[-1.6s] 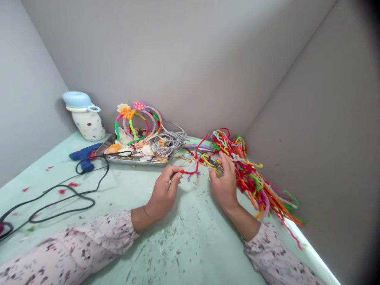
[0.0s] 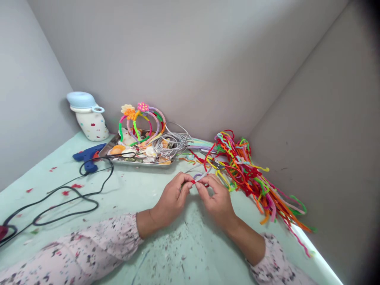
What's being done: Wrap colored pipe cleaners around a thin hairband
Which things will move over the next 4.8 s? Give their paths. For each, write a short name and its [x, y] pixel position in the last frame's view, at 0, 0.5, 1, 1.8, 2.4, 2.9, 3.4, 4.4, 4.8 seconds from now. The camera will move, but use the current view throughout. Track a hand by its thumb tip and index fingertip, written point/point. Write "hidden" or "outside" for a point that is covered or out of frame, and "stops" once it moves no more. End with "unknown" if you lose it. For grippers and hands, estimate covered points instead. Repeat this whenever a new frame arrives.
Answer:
red pipe cleaner: [205, 163] [203, 168] [204, 169] [208, 187] [231, 208] [232, 228] [230, 228] [231, 201] [218, 175]
left hand: [191, 183]/[194, 185] [193, 187]/[195, 190] [191, 185]/[193, 186] [183, 178]/[185, 181] [190, 183]/[193, 185] [191, 186]/[194, 187] stops
right hand: [198, 184]/[197, 187] [199, 187]/[199, 191] [199, 191]/[197, 192] [207, 200]/[201, 204] [203, 185]/[202, 178] [198, 189]/[195, 185] [198, 189]/[195, 184] [197, 187]/[196, 186] [197, 187]/[196, 187]

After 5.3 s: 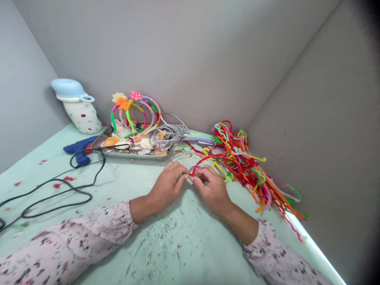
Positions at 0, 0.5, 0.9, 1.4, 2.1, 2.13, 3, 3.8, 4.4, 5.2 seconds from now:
red pipe cleaner: [208, 158] [201, 158] [198, 156] [196, 154] [195, 156] [195, 156] [194, 151] [198, 158] [201, 157] [202, 159]

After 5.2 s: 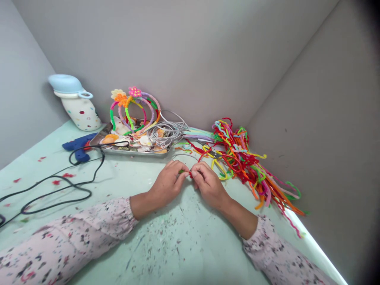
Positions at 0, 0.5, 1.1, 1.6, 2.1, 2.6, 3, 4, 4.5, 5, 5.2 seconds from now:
thin wire hairband: [185, 155] [185, 155] [185, 155] [186, 154] [186, 154] [191, 160] [189, 157] stops
red pipe cleaner: [202, 156] [202, 156] [204, 158] [204, 158] [205, 157] [200, 161] [199, 163] [210, 171] [217, 201] [220, 186] [219, 185]
left hand: [188, 173]/[189, 176] [187, 173]/[189, 175] [188, 172]/[190, 175] [187, 172]/[190, 175] [188, 172]/[189, 177] [183, 165]/[184, 169] [179, 161]/[181, 164] [177, 161]/[179, 163] [186, 170]/[189, 174] stops
right hand: [195, 172]/[194, 178] [195, 170]/[192, 176] [195, 171]/[193, 174] [197, 170]/[195, 172] [196, 171]/[194, 174] [205, 165]/[207, 162] [200, 171]/[201, 163] [192, 183]/[196, 186] [194, 174]/[191, 171] stops

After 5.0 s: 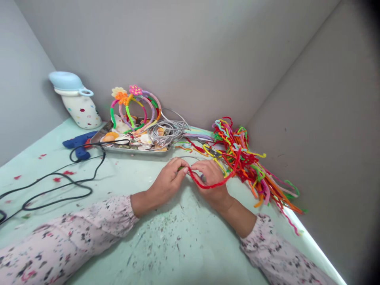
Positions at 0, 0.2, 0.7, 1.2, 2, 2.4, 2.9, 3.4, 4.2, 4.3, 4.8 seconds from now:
red pipe cleaner: [220, 184] [219, 183] [210, 164] [207, 160] [206, 156] [206, 156] [205, 156] [203, 155] [198, 152] [198, 152] [196, 156]

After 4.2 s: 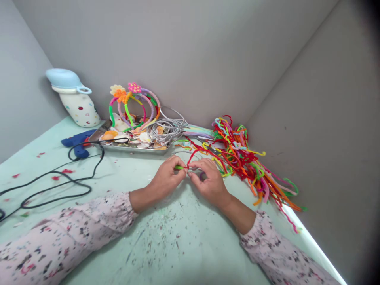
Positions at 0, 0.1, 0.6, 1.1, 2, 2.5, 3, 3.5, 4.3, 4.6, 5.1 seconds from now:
red pipe cleaner: [198, 150] [197, 150] [196, 154] [206, 155] [208, 155] [207, 156] [207, 157] [205, 153] [200, 154] [202, 159] [205, 175]
left hand: [185, 169]/[186, 172] [186, 169]/[186, 172] [185, 167]/[187, 169] [185, 168]/[188, 168] [185, 169]/[189, 169] [185, 168]/[190, 168] [186, 168]/[191, 167] [185, 166]/[188, 168] [182, 160]/[184, 164] [179, 157]/[181, 160] [178, 156]/[180, 160]
right hand: [192, 173]/[189, 168] [192, 172]/[189, 168] [192, 170]/[189, 166] [192, 170]/[190, 168] [193, 170]/[191, 170] [194, 168]/[192, 171] [195, 168]/[193, 170] [194, 166]/[193, 164] [188, 171]/[188, 167] [188, 176]/[188, 171] [179, 210]/[179, 205]

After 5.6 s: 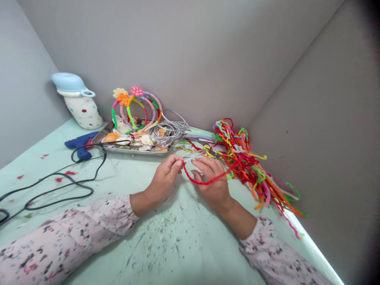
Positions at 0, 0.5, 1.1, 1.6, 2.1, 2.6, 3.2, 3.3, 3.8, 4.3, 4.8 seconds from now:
red pipe cleaner: [208, 183] [217, 192] [215, 182] [211, 170] [206, 161] stops
left hand: [182, 162]/[184, 166] [188, 169]/[190, 173] [188, 169]/[190, 172] [189, 170]/[190, 173] [188, 171]/[190, 175] [188, 173]/[190, 175] [188, 176]/[188, 176] [187, 175]/[187, 175] [188, 176]/[188, 177] stops
right hand: [196, 172]/[192, 163] [195, 173]/[190, 173] [195, 176]/[191, 174] [195, 173]/[194, 170] [193, 174]/[195, 175] [194, 173]/[195, 176] [193, 173]/[194, 178] stops

